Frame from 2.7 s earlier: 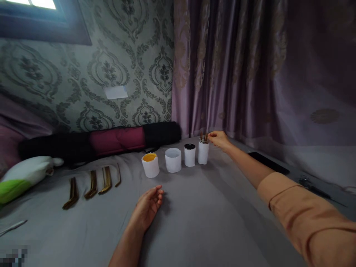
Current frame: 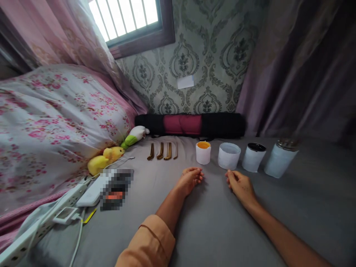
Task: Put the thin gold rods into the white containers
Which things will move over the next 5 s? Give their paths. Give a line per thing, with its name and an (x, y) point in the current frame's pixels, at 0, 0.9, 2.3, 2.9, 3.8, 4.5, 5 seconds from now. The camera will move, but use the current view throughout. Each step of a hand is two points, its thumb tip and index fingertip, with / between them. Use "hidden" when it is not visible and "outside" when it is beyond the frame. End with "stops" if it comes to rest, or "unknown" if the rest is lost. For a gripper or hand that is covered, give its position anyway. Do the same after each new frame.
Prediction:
thin gold rod: (176, 151) (176, 151) (176, 151) (181, 149) hidden (187, 151) (187, 154)
left hand: (202, 170)/(202, 170) (174, 157)/(176, 157) stops

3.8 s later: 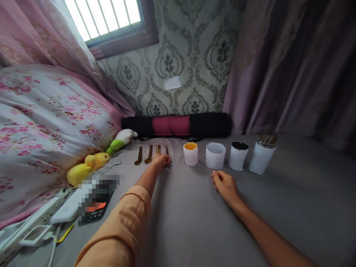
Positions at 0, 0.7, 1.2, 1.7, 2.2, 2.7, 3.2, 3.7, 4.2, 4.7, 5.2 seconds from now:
thin gold rod: hidden (171, 153) (172, 156) (174, 160) (175, 160) (176, 152) (185, 149) (201, 151) (219, 162) (219, 167) (219, 168)
right hand: (214, 172)/(211, 177) (214, 172)/(211, 177) (213, 172)/(211, 178) (213, 173)/(211, 178) (212, 173)/(211, 178) (213, 173)/(211, 178) (213, 173)/(211, 178) (212, 173)/(208, 174) stops

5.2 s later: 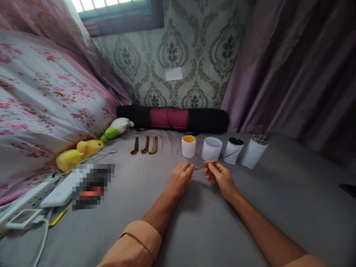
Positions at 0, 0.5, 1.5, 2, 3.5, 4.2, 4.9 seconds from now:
left hand: (193, 172)/(197, 167) (194, 171)/(198, 168) (199, 174)/(201, 169) (199, 171)/(203, 172) (201, 175)/(203, 175) stops
right hand: (210, 164)/(205, 164) (210, 165)/(206, 164) (213, 164)/(209, 164) (213, 165)/(209, 166) (215, 165)/(210, 167) (226, 159)/(221, 161) (242, 156)/(233, 157)

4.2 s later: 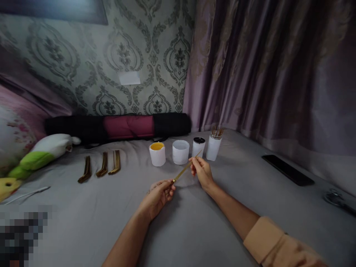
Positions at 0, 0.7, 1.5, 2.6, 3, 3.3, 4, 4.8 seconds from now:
thin gold rod: (188, 165) (187, 168) (185, 169) (186, 169) (192, 166) (202, 161) (222, 141) (228, 118)
right hand: (194, 158)/(190, 162) (205, 153)/(198, 155) (203, 153)/(199, 155) (205, 154)/(204, 157) (212, 151)/(211, 155) (220, 145)/(219, 149) (239, 121)/(240, 126) (245, 95)/(242, 100)

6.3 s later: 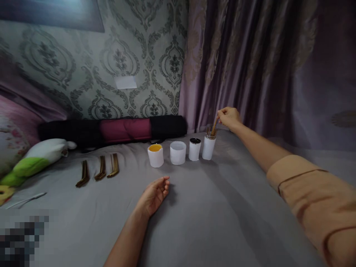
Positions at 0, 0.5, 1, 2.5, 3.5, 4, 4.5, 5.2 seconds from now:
right hand: (219, 112)/(217, 116) (216, 117)/(215, 120) (215, 121)/(214, 123) (214, 128)/(214, 129) (215, 128)/(216, 128) (217, 125)/(218, 126) unknown

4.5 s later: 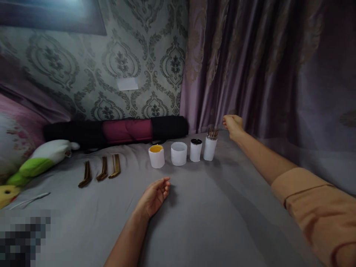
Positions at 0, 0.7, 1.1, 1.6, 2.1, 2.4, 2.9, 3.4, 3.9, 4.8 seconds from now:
left hand: (166, 180)/(169, 178) (165, 180)/(169, 178) (166, 179)/(168, 178) (165, 178)/(167, 178) (166, 178)/(167, 179) (166, 179)/(168, 178) (166, 177)/(166, 177) (155, 171)/(153, 172) (142, 168)/(141, 171) unknown

